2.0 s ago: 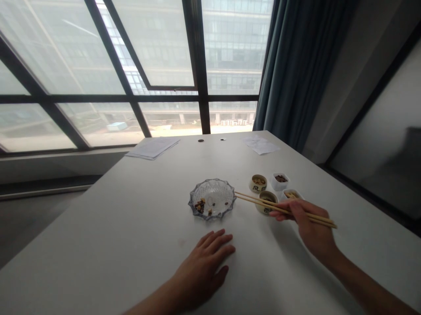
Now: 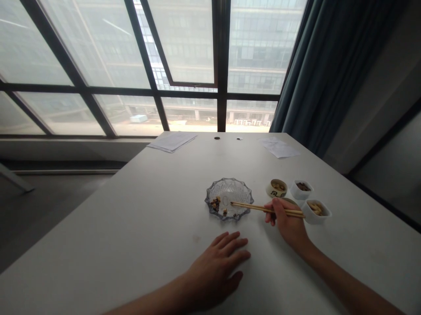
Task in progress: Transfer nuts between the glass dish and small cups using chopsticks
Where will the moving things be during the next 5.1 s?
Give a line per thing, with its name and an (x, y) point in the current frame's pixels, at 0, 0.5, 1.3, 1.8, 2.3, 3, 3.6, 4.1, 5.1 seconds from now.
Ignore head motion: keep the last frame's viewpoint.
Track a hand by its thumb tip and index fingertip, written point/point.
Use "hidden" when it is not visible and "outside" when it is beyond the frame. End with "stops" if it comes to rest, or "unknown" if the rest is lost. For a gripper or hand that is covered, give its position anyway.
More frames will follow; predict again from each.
pair of wooden chopsticks: (268, 209) (328, 216) (363, 239) (336, 220) (270, 196) (264, 198) (331, 207) (366, 237) (357, 243)
small dark nut: (242, 204) (242, 204) (242, 204) (242, 204) (242, 204) (243, 202) (263, 194) (288, 209) hidden
small dark nut: (232, 203) (261, 194) (290, 209) hidden hidden hidden hidden hidden hidden
right hand: (273, 198)/(266, 210) (342, 205)/(323, 211) (379, 231)/(361, 235) (347, 211)/(327, 214) (260, 187)/(262, 199) (256, 185)/(263, 206) (341, 190)/(323, 203) (377, 224)/(355, 231) (370, 235)/(344, 232)

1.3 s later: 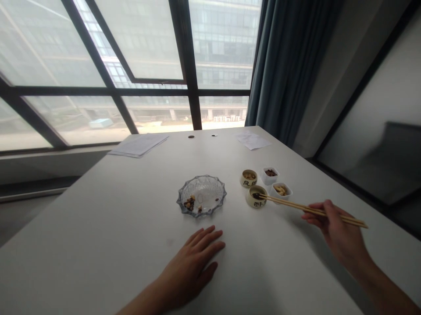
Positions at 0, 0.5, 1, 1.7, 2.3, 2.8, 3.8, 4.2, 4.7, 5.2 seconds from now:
pair of wooden chopsticks: (312, 210) (289, 198) (235, 188) (230, 190) (285, 188) (314, 208) (305, 214) (236, 204) (222, 206) (224, 202)
small dark nut: (217, 199) (217, 199) (217, 199) (216, 198) (235, 187) (259, 196) hidden hidden hidden hidden
left hand: (211, 263)/(226, 247) (212, 266)/(227, 248) (212, 273)/(227, 250) (216, 273)/(226, 250) (212, 272)/(226, 249) (210, 265)/(226, 247) (211, 266)/(227, 248) (211, 268)/(227, 250) (211, 273)/(227, 250) (212, 273)/(227, 250)
right hand: (322, 200)/(312, 207) (295, 189)/(284, 195) (225, 181)/(230, 191) (221, 180)/(230, 198) (291, 172)/(280, 185) (320, 196)/(308, 204) (313, 205)/(297, 208) (241, 194)/(234, 204) (223, 197)/(219, 207) (228, 189)/(224, 201)

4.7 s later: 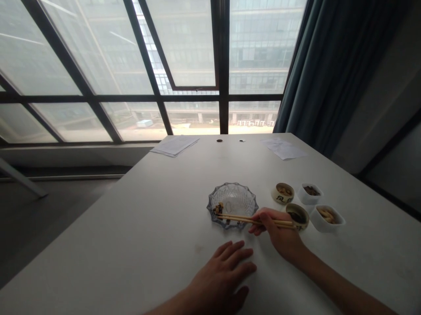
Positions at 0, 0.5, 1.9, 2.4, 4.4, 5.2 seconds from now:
pair of wooden chopsticks: (258, 221) (260, 217) (378, 256) (359, 256) (398, 253) (378, 248)
small dark nut: hidden (217, 211) (296, 213) hidden hidden hidden
left hand: (240, 294)/(259, 272) (241, 294)/(259, 272) (241, 280)/(257, 268) (240, 284)/(258, 269) (240, 287)/(258, 270) (239, 282)/(257, 268)
right hand: (260, 211)/(253, 221) (267, 204)/(258, 215) (402, 253)/(377, 251) (379, 252)/(349, 246) outside/(389, 245) (394, 239)/(372, 242)

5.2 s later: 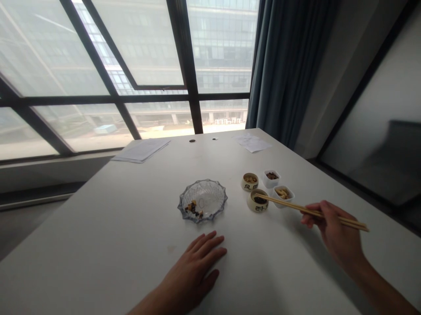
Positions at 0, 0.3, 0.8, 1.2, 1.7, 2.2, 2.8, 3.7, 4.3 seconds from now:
pair of wooden chopsticks: (311, 212) (301, 214) (230, 208) (227, 209) (227, 207) (226, 208) (270, 196) (307, 213) (310, 215)
small dark nut: hidden hidden hidden hidden hidden (191, 213) (219, 191) (257, 196) hidden
left hand: (213, 270)/(228, 254) (213, 272)/(229, 254) (214, 277)/(230, 256) (215, 281)/(229, 257) (215, 281)/(229, 257) (215, 281)/(229, 257) (214, 277)/(230, 255) (214, 269)/(228, 254) (213, 270)/(228, 253)
right hand: (319, 202)/(308, 208) (309, 203)/(296, 209) (229, 198)/(227, 207) (225, 198)/(223, 207) (227, 196)/(225, 205) (226, 199)/(225, 207) (274, 184)/(266, 191) (320, 204)/(310, 211) (326, 208)/(312, 213)

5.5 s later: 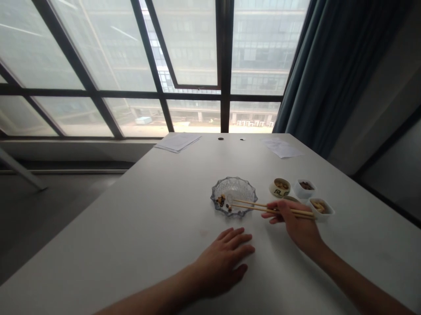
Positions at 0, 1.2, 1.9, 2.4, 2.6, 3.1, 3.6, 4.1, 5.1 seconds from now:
pair of wooden chopsticks: (272, 208) hidden (376, 244) (382, 247) (378, 244) (285, 212) (259, 204) (258, 203) (380, 240)
small dark nut: hidden hidden hidden hidden hidden hidden (227, 206) (226, 206) (299, 205)
left hand: (243, 270)/(257, 253) (240, 268)/(257, 252) (238, 262)/(254, 251) (238, 261)/(254, 250) (238, 262)/(254, 250) (239, 265)/(256, 252) (245, 272)/(257, 254) (246, 272)/(257, 254) (239, 261)/(255, 250)

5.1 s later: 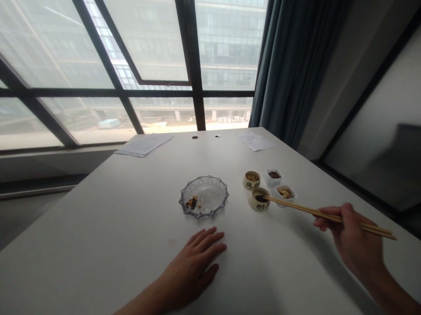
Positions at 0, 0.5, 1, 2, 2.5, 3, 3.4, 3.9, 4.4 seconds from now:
pair of wooden chopsticks: (330, 217) (324, 220) (337, 223) (232, 205) (232, 203) (292, 177) (291, 177) (236, 195) (222, 197)
small tan nut: (199, 205) (199, 205) (199, 205) (199, 205) (198, 206) (250, 170) hidden hidden hidden
right hand: (341, 202)/(322, 211) (332, 211)/(319, 215) (343, 211)/(328, 215) (231, 197)/(229, 205) (232, 192)/(231, 200) (296, 166)/(291, 173) (293, 167)/(291, 174) (237, 183)/(235, 192) (223, 185)/(222, 195)

